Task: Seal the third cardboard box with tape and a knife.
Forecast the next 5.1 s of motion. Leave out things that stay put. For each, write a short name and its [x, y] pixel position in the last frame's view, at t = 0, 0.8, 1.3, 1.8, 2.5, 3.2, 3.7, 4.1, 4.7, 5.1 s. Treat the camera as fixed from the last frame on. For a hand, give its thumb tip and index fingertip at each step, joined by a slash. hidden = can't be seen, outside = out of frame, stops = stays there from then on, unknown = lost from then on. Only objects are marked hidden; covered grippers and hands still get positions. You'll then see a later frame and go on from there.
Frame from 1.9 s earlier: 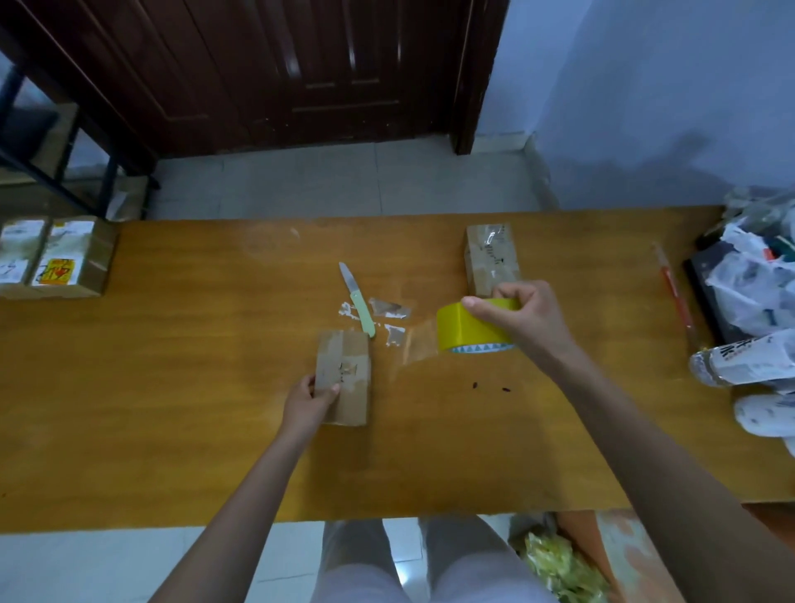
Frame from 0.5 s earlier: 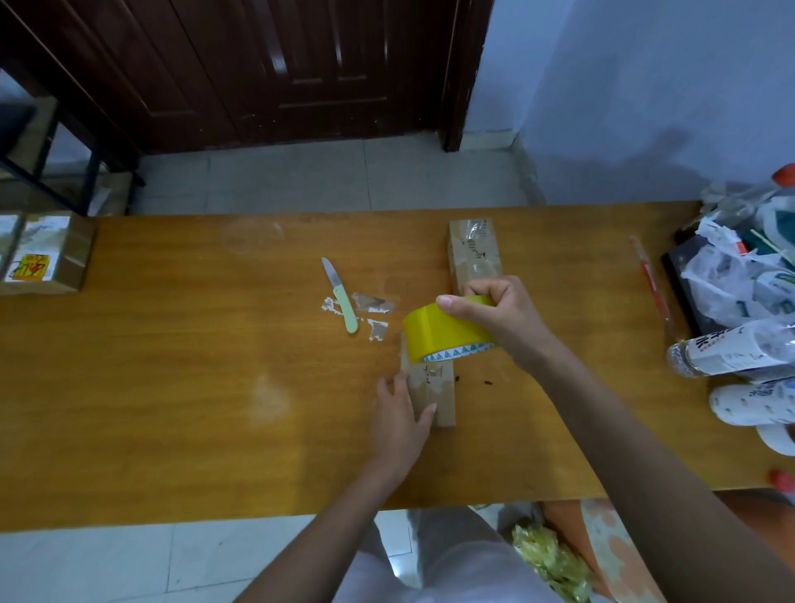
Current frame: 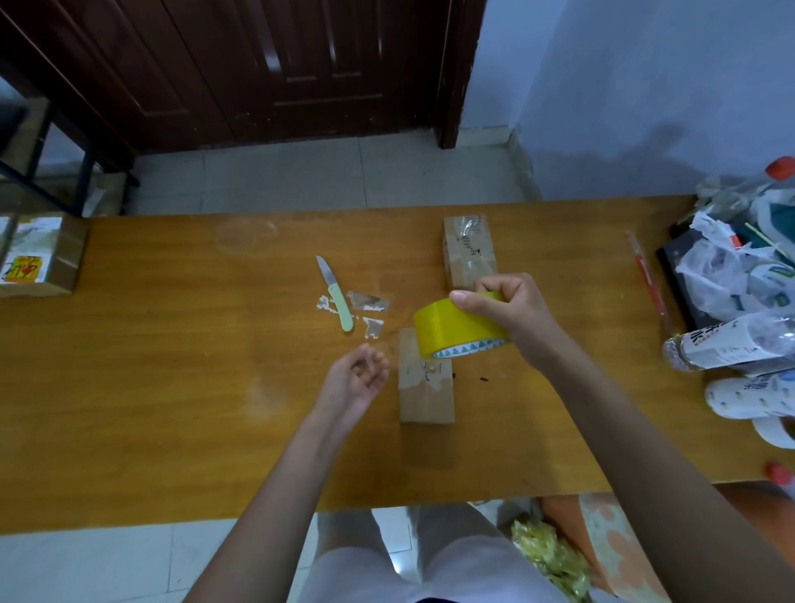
taped cardboard box with 4-2 label: [426, 378] [426, 378] [426, 378] [426, 378] [372, 385] [360, 385] [307, 398] [306, 384] stops
yellow roll of packing tape: [460, 326] [496, 362] [481, 367] [421, 374] [419, 370] [464, 364] [474, 363] [437, 356] stops
knife with pale green handle: [335, 293] [335, 293] [335, 293] [335, 293] [335, 293] [335, 293] [335, 293] [335, 293] [344, 296] [343, 387]
left hand: [371, 351]/[375, 353] [391, 356]/[394, 358] [391, 360]/[393, 360] [331, 377]/[338, 377] [375, 330]/[376, 322] [360, 332]/[356, 338] [309, 340]/[303, 354] [308, 329]/[305, 340] stops
right hand: [452, 296]/[493, 314] [485, 344]/[520, 361] [472, 347]/[501, 365] [412, 356]/[434, 374] [413, 350]/[436, 367] [490, 373]/[475, 346] [498, 366]/[480, 342] [368, 316]/[385, 301] [350, 311]/[357, 302] [338, 400]/[345, 409]

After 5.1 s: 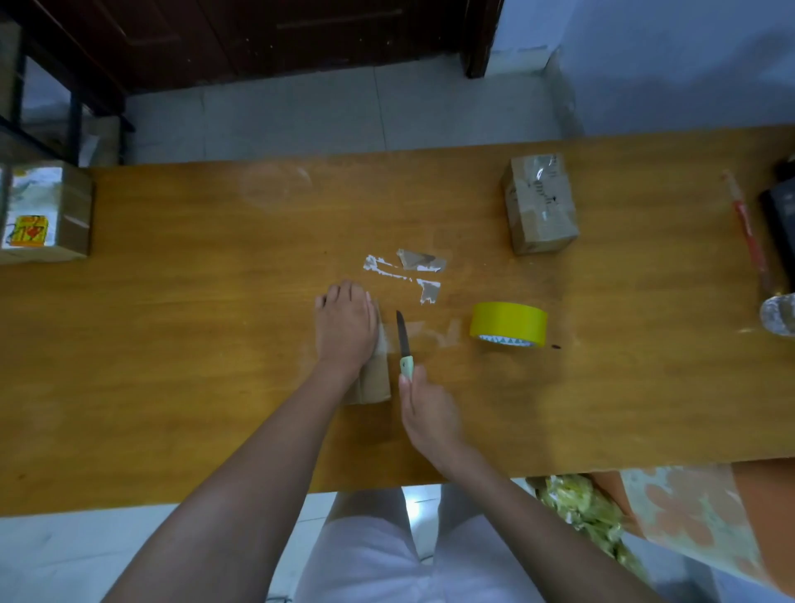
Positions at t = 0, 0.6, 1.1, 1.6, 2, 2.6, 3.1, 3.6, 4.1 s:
taped cardboard box with 4-2 label: [365, 357] [363, 356] [365, 356] [365, 355] [366, 356] [367, 356] [357, 356] [386, 320] [434, 288]
knife with pale green handle: [406, 359] [402, 359] [398, 374] [414, 277] [417, 252] [421, 253] [422, 262] stops
left hand: [363, 295]/[358, 306] [364, 294]/[359, 304] [363, 293]/[359, 305] [363, 294]/[359, 304] [363, 293]/[360, 304] [364, 293]/[361, 304] [338, 287]/[342, 306] [348, 232]/[368, 250] [408, 189]/[420, 218]
right hand: [401, 374]/[406, 382] [397, 374]/[403, 382] [396, 387]/[404, 397] [406, 290]/[425, 278] [411, 267]/[427, 253] [415, 266]/[436, 261] [368, 333]/[377, 334] [404, 288]/[420, 279] [462, 244]/[435, 272]

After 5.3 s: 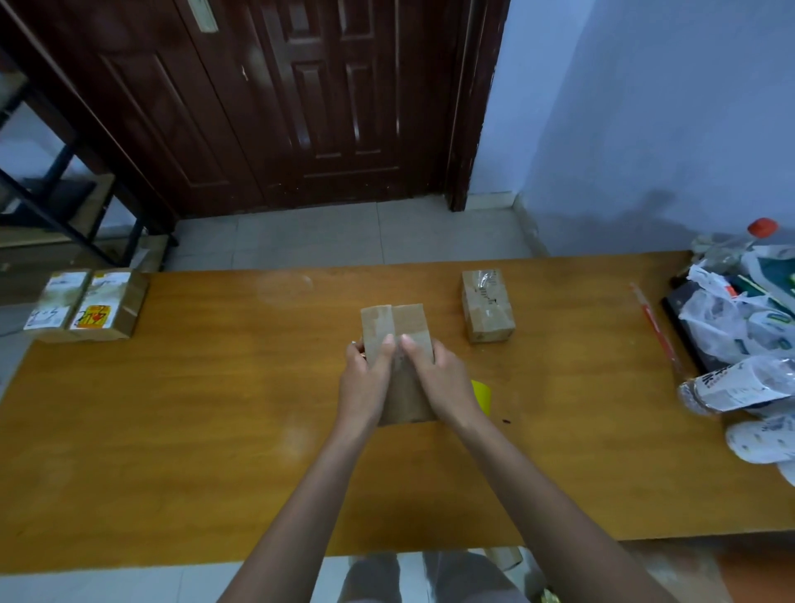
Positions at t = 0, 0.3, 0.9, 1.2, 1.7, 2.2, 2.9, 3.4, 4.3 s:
taped cardboard box with 4-2 label: [399, 362] [392, 372] [392, 368] [384, 372] [380, 373] [361, 390] [325, 438] stops
yellow roll of packing tape: [478, 397] [478, 397] [478, 397] [478, 397] [478, 397] [478, 397] [458, 397] [445, 401] [449, 378]
left hand: [388, 335]/[376, 342] [378, 343]/[370, 353] [347, 343]/[388, 343] [344, 351]/[378, 359] [369, 352]/[361, 352] [337, 368]/[339, 373] [306, 418]/[303, 427] [334, 426]/[305, 425] [333, 425]/[304, 424]
right hand: [407, 336]/[405, 349] [402, 345]/[405, 360] [423, 338]/[396, 347] [415, 343]/[400, 354] [375, 357]/[393, 366] [403, 360]/[396, 379] [431, 382]/[467, 394] [426, 387]/[457, 403] [434, 357]/[456, 373]

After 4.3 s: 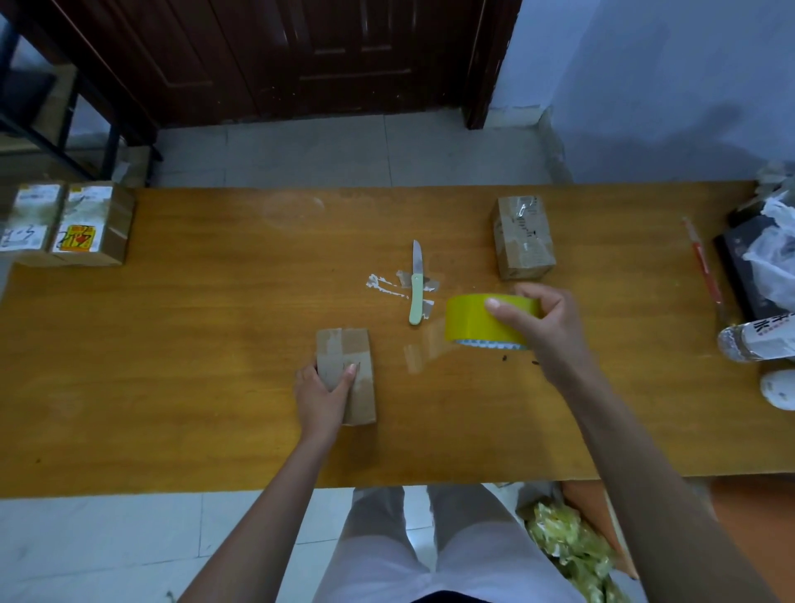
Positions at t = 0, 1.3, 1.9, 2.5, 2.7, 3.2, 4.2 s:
taped cardboard box with 4-2 label: [347, 375] [406, 362] stops
yellow roll of packing tape: [491, 321] [509, 320] [472, 335] [463, 337] [467, 334] [464, 335] [517, 348]
left hand: [355, 364]/[322, 362] [386, 337]/[383, 335] [377, 345]/[376, 347] [373, 347]/[370, 347] [378, 341]/[373, 342] [368, 341]/[365, 342] [363, 341]/[366, 348]
right hand: [490, 300]/[512, 319] [501, 299]/[530, 321] [460, 326]/[481, 338] [447, 331]/[466, 324] [450, 325]/[470, 328] [449, 327]/[468, 324] [494, 335]/[521, 335]

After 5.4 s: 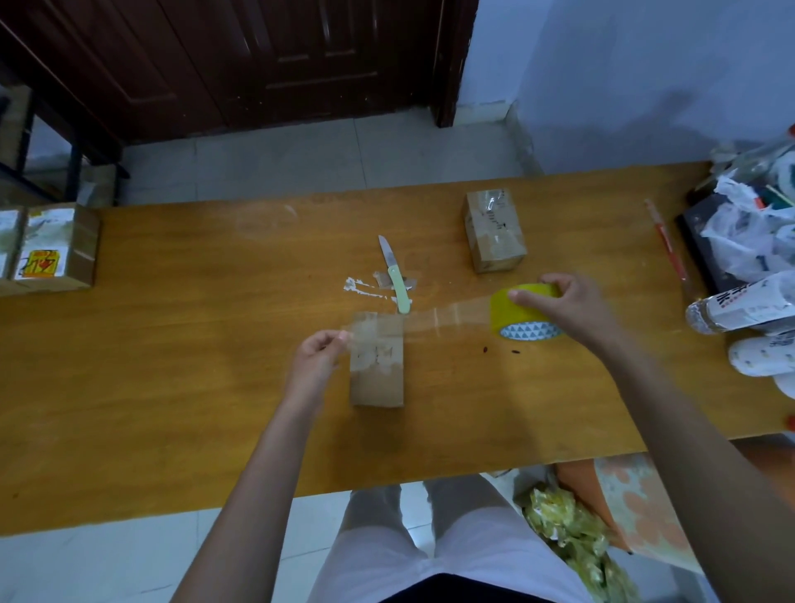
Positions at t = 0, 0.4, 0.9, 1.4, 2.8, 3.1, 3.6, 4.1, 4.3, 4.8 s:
taped cardboard box with 4-2 label: [376, 359] [376, 359] [376, 359] [376, 359] [376, 359] [393, 365] [391, 341] [346, 263] [326, 234] [315, 221]
yellow roll of packing tape: [527, 312] [499, 346] [495, 358] [490, 359] [496, 361] [498, 361] [490, 334] [470, 270] [452, 264] [421, 248]
left hand: [344, 334]/[350, 339] [329, 336]/[332, 342] [335, 344]/[340, 349] [344, 351]/[347, 351] [348, 357]/[335, 352] [429, 383]/[369, 347] [401, 361]/[329, 334] [330, 292]/[337, 288] [308, 284]/[336, 267] unknown
right hand: [510, 295]/[531, 281] [481, 327]/[505, 319] [479, 340]/[500, 337] [476, 340]/[502, 361] [480, 345]/[503, 340] [483, 344]/[510, 365] [496, 350]/[503, 319] [501, 270]/[480, 252] [478, 269]/[463, 247] [449, 250]/[427, 216]

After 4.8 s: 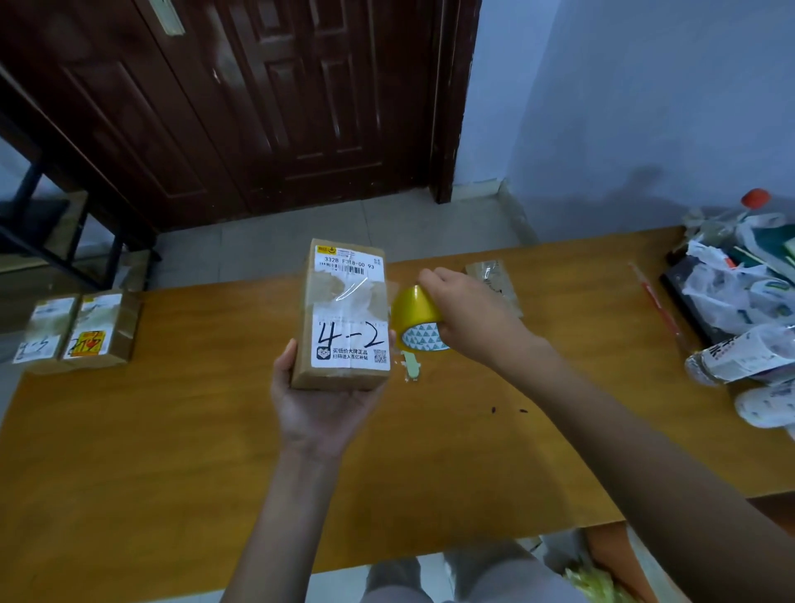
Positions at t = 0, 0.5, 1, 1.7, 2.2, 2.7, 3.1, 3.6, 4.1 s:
taped cardboard box with 4-2 label: [340, 327] [341, 320] [349, 309] [365, 305] [388, 331] [369, 339] [339, 310] [352, 300] [370, 296]
yellow roll of packing tape: [424, 318] [450, 300] [453, 320] [434, 315] [436, 346] [432, 323] [479, 306] [448, 307] [430, 305]
right hand: [448, 319]/[427, 292] [479, 295]/[453, 271] [477, 318]/[454, 296] [454, 317]/[435, 294] [451, 339]/[438, 329] [454, 335]/[448, 292] [498, 303]/[480, 276] [472, 298]/[451, 274] [465, 291]/[434, 263]

